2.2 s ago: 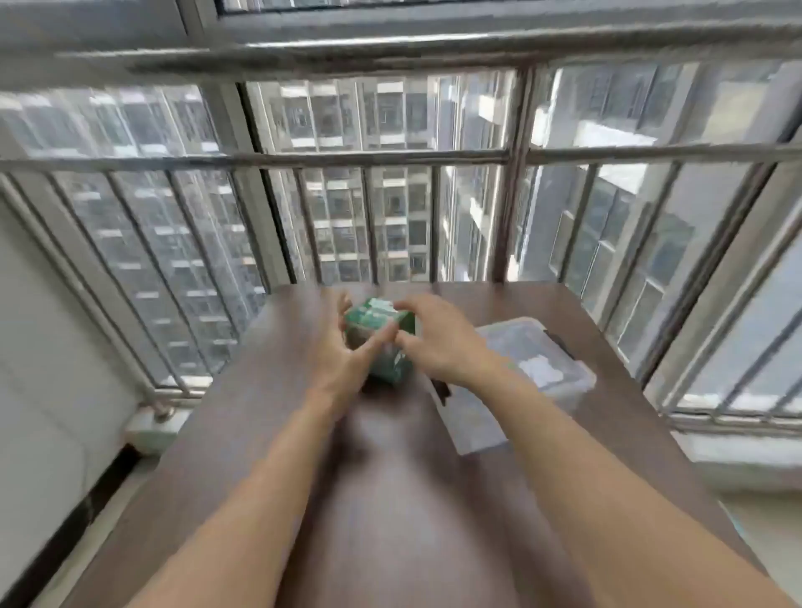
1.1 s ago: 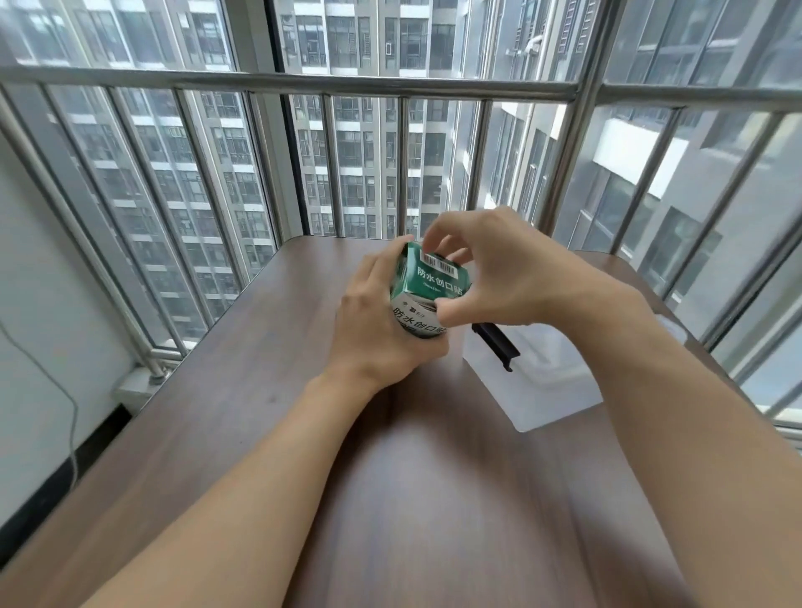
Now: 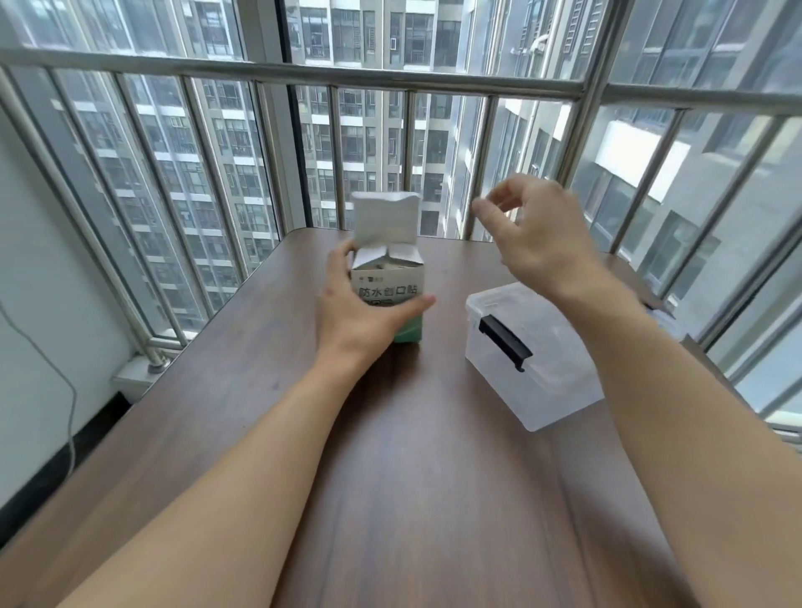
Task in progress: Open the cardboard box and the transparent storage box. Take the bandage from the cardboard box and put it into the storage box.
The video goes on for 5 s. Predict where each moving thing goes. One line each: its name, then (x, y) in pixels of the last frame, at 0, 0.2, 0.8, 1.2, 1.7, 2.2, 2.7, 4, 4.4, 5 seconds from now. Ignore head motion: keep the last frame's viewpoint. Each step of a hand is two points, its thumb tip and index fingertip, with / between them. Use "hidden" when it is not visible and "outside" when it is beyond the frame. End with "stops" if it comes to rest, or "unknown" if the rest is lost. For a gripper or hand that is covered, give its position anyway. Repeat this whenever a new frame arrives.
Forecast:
green and white cardboard box: (388, 295) (385, 289) (385, 289) (385, 289) (385, 289) (385, 289) (399, 304) (410, 308) stops
transparent storage box: (545, 361) (545, 361) (528, 351) (529, 337) (518, 357) (543, 366) stops
transparent plastic lid: (551, 330) (551, 330) (527, 318) (524, 303) (517, 318) (589, 310) (608, 311) stops
left hand: (435, 301)/(369, 239) (392, 254)/(309, 228) (451, 307)/(454, 290) (431, 301)/(448, 288) (416, 322)/(449, 287) (409, 258)/(335, 208) (409, 340)/(382, 269) (392, 266)/(399, 257) (399, 271)/(412, 255) (395, 269)/(399, 260)
right hand: (468, 207)/(481, 210) (533, 289)/(563, 286) (625, 330)/(578, 304) (632, 300)/(557, 254) (550, 359)/(501, 272) (575, 339)/(583, 309) (391, 281)/(376, 274) (406, 265)/(399, 267) (414, 259)/(412, 263) (414, 236)/(410, 240)

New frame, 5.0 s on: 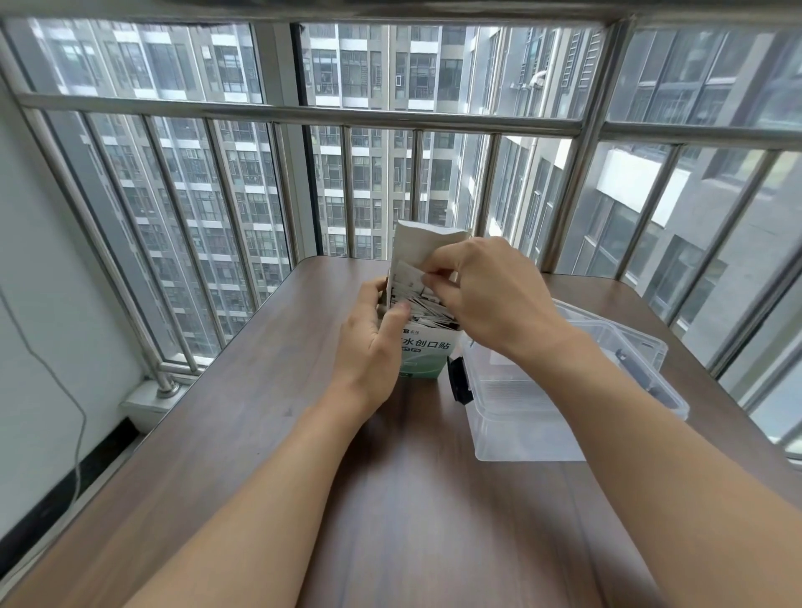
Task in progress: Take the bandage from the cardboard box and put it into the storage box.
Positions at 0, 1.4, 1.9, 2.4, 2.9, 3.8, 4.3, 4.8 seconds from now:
green and white cardboard box: (425, 336) (407, 335) (416, 317) stops
stack of wrapped bandages: (420, 298) (418, 268) (432, 262) (481, 239) (514, 286) (483, 283) (474, 274) (488, 281)
left hand: (405, 299)/(409, 290) (380, 281)/(381, 294) (414, 293)/(394, 251) (398, 258)/(389, 229) (511, 275)/(537, 305) (513, 295)/(498, 295) (506, 284)/(505, 293) (480, 268)/(513, 285)
right hand: (423, 267)/(419, 271) (429, 229)/(442, 253) (442, 218)/(449, 254) (508, 209)/(502, 230) (515, 259)/(505, 269) (491, 240)/(478, 253) (446, 276)/(438, 249) (474, 276)/(449, 246)

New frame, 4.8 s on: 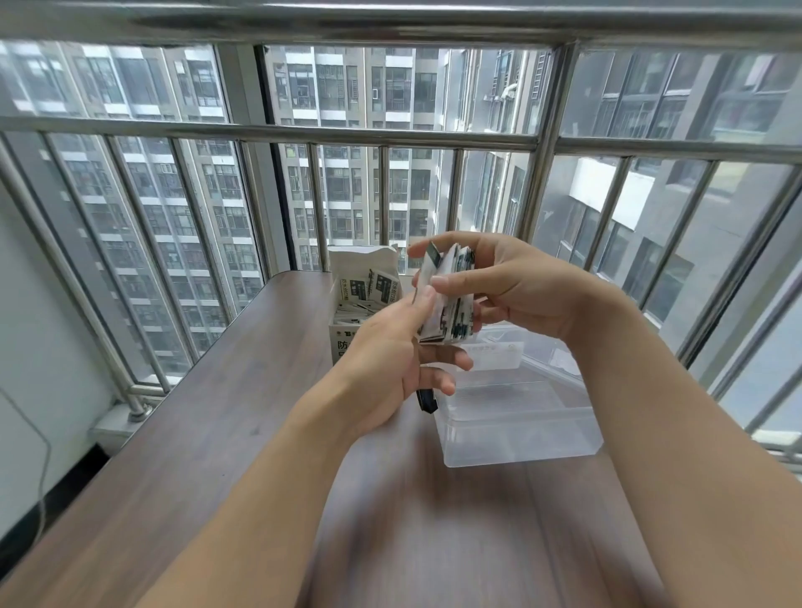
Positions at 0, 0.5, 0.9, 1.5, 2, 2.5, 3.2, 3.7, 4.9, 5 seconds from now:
stack of wrapped bandages: (445, 293) (439, 288) (439, 281) (436, 291) (430, 310) (405, 291) (412, 294) (417, 294) (424, 294) (425, 292)
left hand: (435, 282)/(470, 296) (397, 267)/(456, 285) (396, 274)/(454, 266) (429, 284)/(426, 254) (456, 312)/(465, 310) (432, 304)/(418, 297) (437, 305)/(428, 296) (434, 289)/(450, 275) (451, 306)/(414, 259) (445, 306)/(411, 260)
right hand: (431, 289)/(408, 261) (446, 286)/(421, 245) (453, 276)/(424, 232) (436, 251)/(403, 240) (403, 281)/(392, 264) (388, 277)/(379, 262) (414, 280)/(402, 256) (403, 265)/(399, 248) (397, 253)/(408, 268) (394, 257)/(407, 266)

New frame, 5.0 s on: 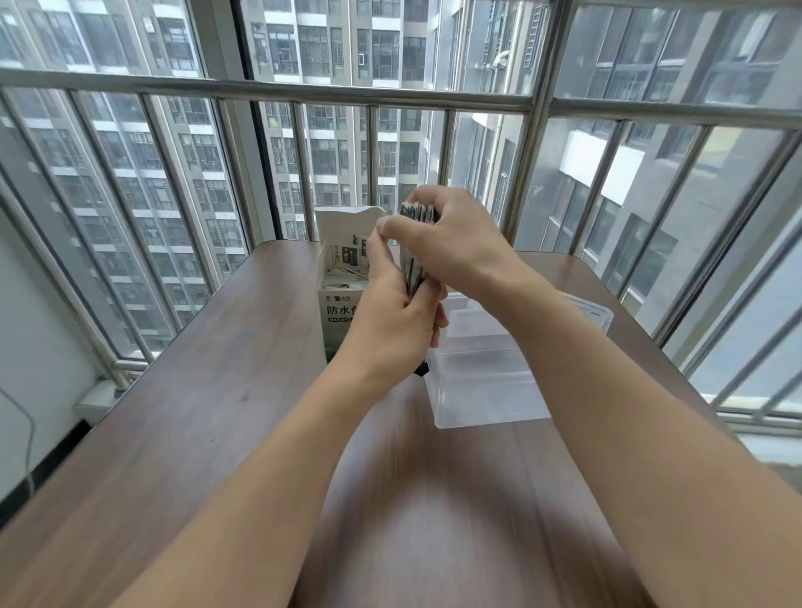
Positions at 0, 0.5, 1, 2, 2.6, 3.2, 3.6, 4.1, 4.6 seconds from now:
stack of wrapped bandages: (416, 253) (389, 241) (461, 348) (437, 385) stops
left hand: (436, 268)/(402, 221) (425, 269)/(358, 202) (427, 282)/(427, 275) (427, 302)/(428, 294) (406, 292)/(407, 288) (401, 273)/(391, 276) (326, 273)/(301, 242) (337, 278)/(322, 249) (338, 274)/(319, 250)
right hand: (384, 218)/(397, 227) (361, 237)/(362, 192) (455, 351)/(468, 348) (454, 341)/(454, 340) (456, 339)/(436, 333) (440, 321)/(428, 313) (344, 270)/(343, 268) (346, 278)/(344, 285) (352, 270)/(360, 283)

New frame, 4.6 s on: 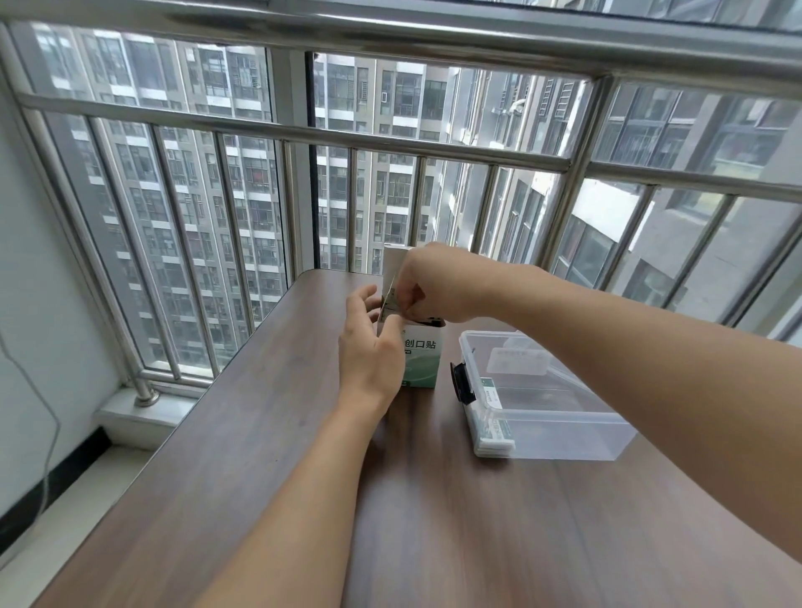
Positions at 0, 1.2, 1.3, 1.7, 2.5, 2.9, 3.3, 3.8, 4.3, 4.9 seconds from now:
stack of wrapped bandages: hidden (435, 265) (435, 269) (417, 269) (344, 259) (348, 261) (383, 250) (475, 286) (518, 319) (473, 318)
single wrapped bandage: hidden (448, 317) (449, 317) (426, 333) (389, 405) (410, 427) (449, 316) (497, 306) hidden hidden
left hand: (396, 310)/(378, 286) (439, 278)/(426, 267) (436, 278)/(425, 271) (416, 277)/(406, 272) (353, 266)/(343, 270) (357, 268)/(344, 271) (395, 261)/(384, 258) (474, 300)/(490, 291) (498, 338)/(525, 317) (517, 325)/(514, 331)
right hand: (410, 308)/(417, 320) (464, 232)/(467, 238) (464, 236)/(464, 241) (436, 276)/(447, 227) (394, 406)/(394, 392) (377, 425)/(372, 407) (466, 271)/(459, 264) (498, 291)/(494, 295) (532, 291)/(537, 306) (464, 281)/(463, 247)

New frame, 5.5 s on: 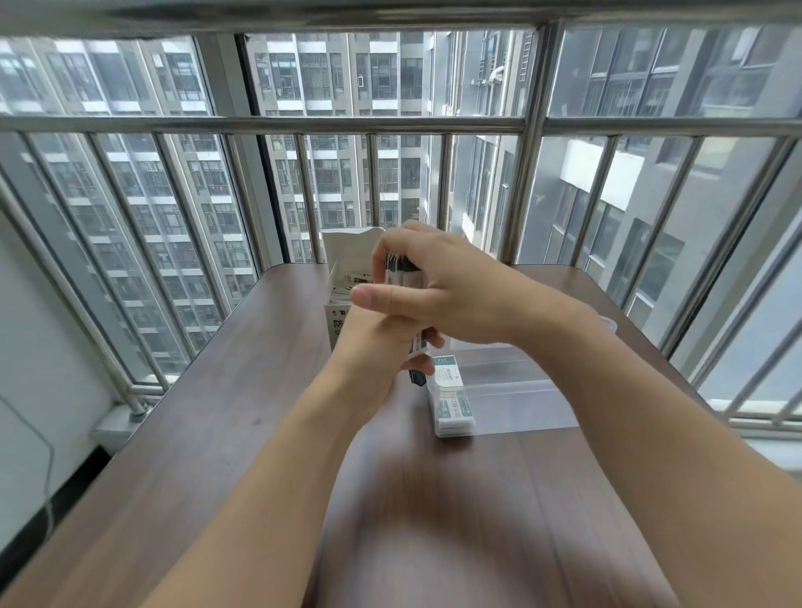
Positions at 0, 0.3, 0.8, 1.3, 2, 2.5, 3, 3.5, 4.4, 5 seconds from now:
green and white cardboard box: (342, 316) (342, 316) (342, 316) (342, 316) (342, 316) (342, 316) (342, 316) (342, 316) (359, 325) (357, 326)
stack of wrapped bandages: (405, 288) (417, 290) (416, 291) (426, 294) (491, 370) (483, 390) stops
left hand: (441, 308)/(443, 298) (438, 315)/(429, 292) (407, 258)/(441, 284) (401, 255)/(449, 293) (445, 322)/(434, 316) (441, 327)/(435, 316) (443, 323)/(435, 313) (341, 294)/(306, 268) (338, 295)/(343, 281) (340, 293)/(343, 279)
right hand: (359, 286)/(380, 286) (389, 291)/(395, 293) (401, 243)/(411, 268) (422, 291)/(421, 291) (491, 368)/(486, 364) (474, 383)/(475, 375) (470, 376)/(473, 359) (433, 284)/(420, 277) (365, 286)/(363, 289) (369, 289)/(363, 298)

